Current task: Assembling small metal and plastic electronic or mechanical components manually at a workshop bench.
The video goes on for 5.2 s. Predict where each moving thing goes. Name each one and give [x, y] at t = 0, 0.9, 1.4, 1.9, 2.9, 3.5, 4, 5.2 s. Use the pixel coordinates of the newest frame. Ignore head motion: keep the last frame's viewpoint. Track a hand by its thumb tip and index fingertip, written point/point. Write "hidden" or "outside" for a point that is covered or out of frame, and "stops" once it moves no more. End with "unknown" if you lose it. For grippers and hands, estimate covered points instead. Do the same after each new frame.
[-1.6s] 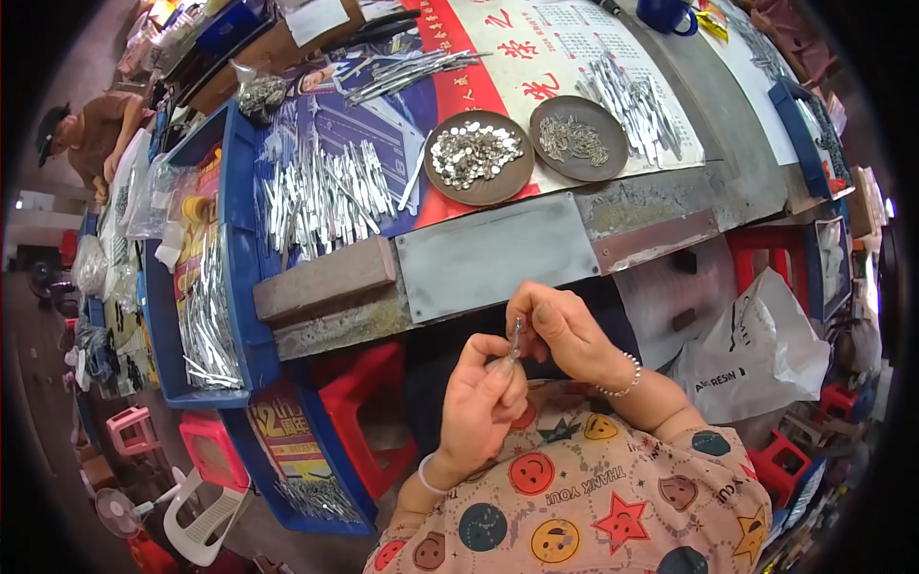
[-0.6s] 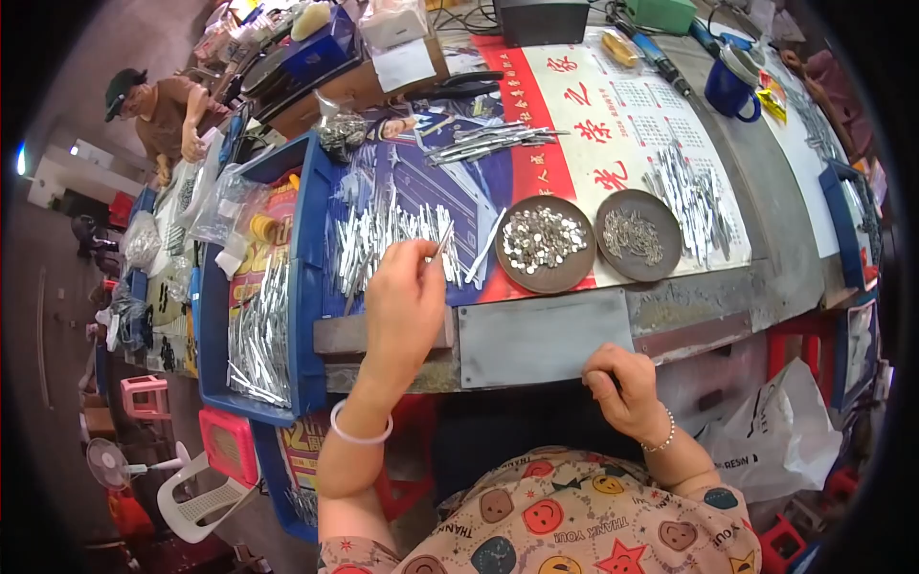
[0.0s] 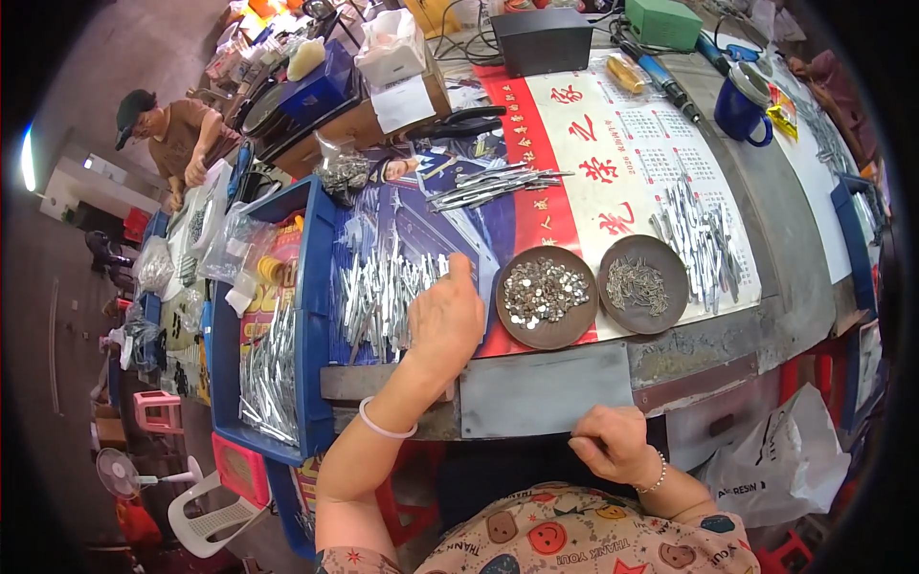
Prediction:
flat silver metal strip: [475, 276] [443, 166] hidden hidden hidden hidden hidden hidden
slim silver metal tweezer piece: hidden hidden [464, 193] [553, 445] [538, 463] [536, 467] [540, 458] [542, 449]
left hand: [474, 294]/[465, 273] [476, 207]/[471, 197] [484, 200]/[471, 192] [537, 444]/[521, 431] [535, 457]/[550, 444] [533, 462]/[552, 452] [532, 464]/[548, 462] [525, 450]/[550, 451]
right hand: [568, 442]/[581, 437] [559, 459]/[575, 450] [560, 451]/[573, 445] [588, 443]/[589, 437] [672, 325]/[675, 306] [642, 279]/[647, 269] [655, 266]/[657, 259] [554, 453]/[553, 445]

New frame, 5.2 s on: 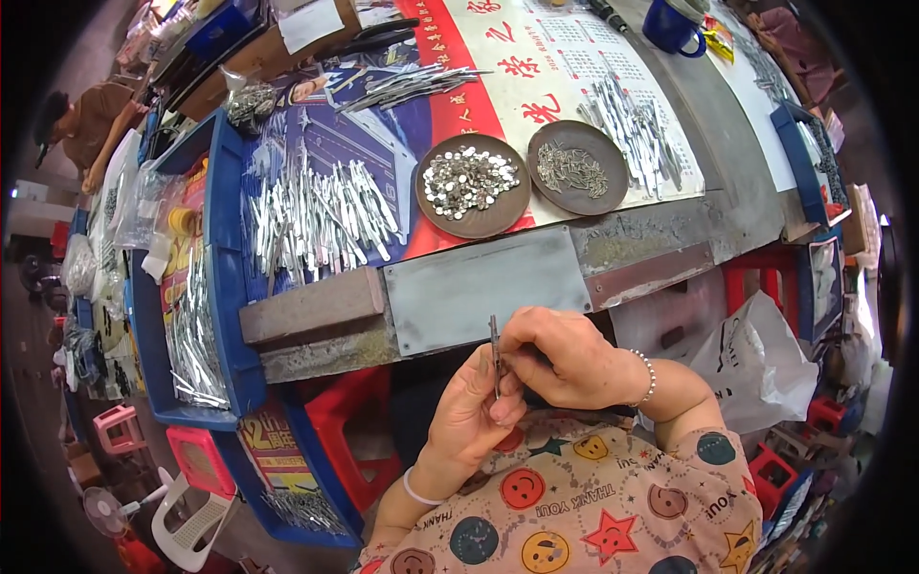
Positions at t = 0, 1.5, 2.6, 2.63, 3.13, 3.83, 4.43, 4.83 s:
slim silver metal tweezer piece: [495, 356] [474, 350] [502, 352] [503, 352] [502, 347] [493, 344] [492, 342] [495, 357]
left hand: [476, 361]/[505, 359] [476, 363]/[479, 368] [493, 358]/[490, 364] [495, 357]/[492, 362] [487, 350]/[512, 354] [475, 349]/[499, 355] [475, 347]/[490, 361] [491, 365]/[488, 371]
right hand: [511, 357]/[508, 346] [491, 356]/[485, 351] [520, 373]/[511, 356] [523, 371]/[518, 356] [529, 331]/[506, 300] [512, 347]/[511, 327] [507, 348]/[510, 327] [506, 358]/[506, 326]

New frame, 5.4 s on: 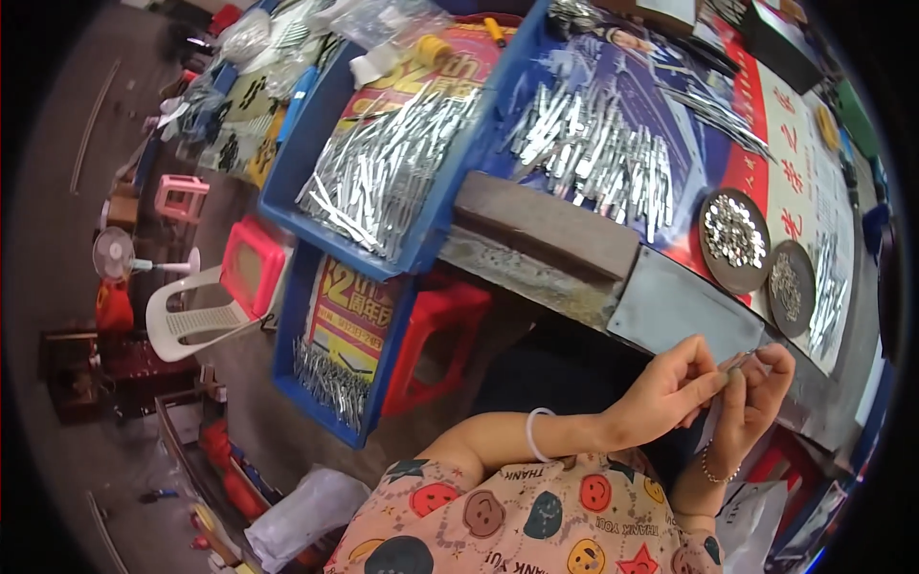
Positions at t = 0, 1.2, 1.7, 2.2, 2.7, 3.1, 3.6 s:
slim silver metal tweezer piece: [732, 366] [756, 252] [658, 329] [656, 325] [685, 289] [682, 228] [695, 212]
left hand: [721, 378]/[706, 381] [740, 258]/[746, 274] [646, 332]/[657, 340] [645, 325]/[651, 336] [675, 291]/[683, 298] [674, 233]/[685, 239] [681, 201]/[701, 216]
right hand: [733, 372]/[759, 349] [806, 292]/[808, 277] [744, 298]/[744, 279] [748, 292]/[743, 267] [766, 306]/[760, 282] [798, 315]/[796, 295] [785, 301]/[789, 294]

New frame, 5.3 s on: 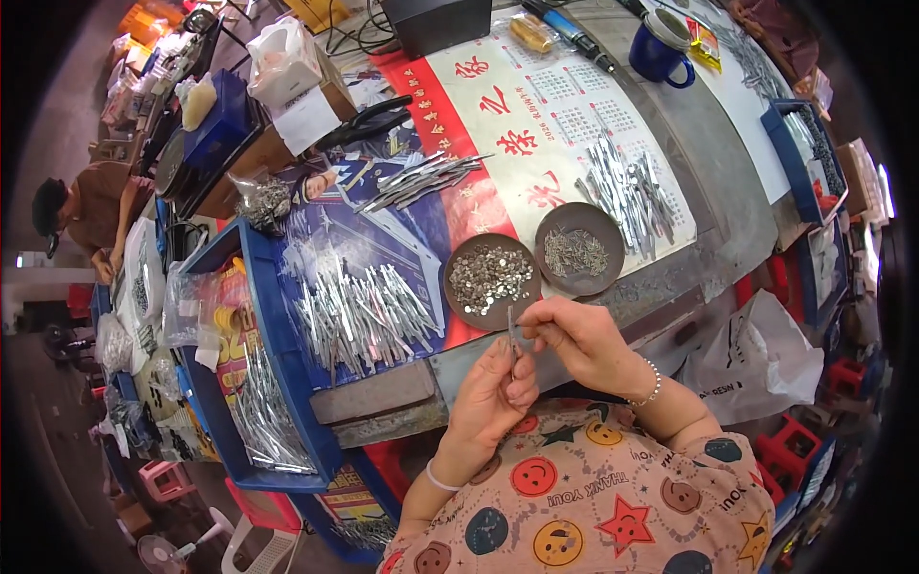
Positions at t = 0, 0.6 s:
right hand: [539, 329]/[531, 320] [523, 357]/[524, 342]

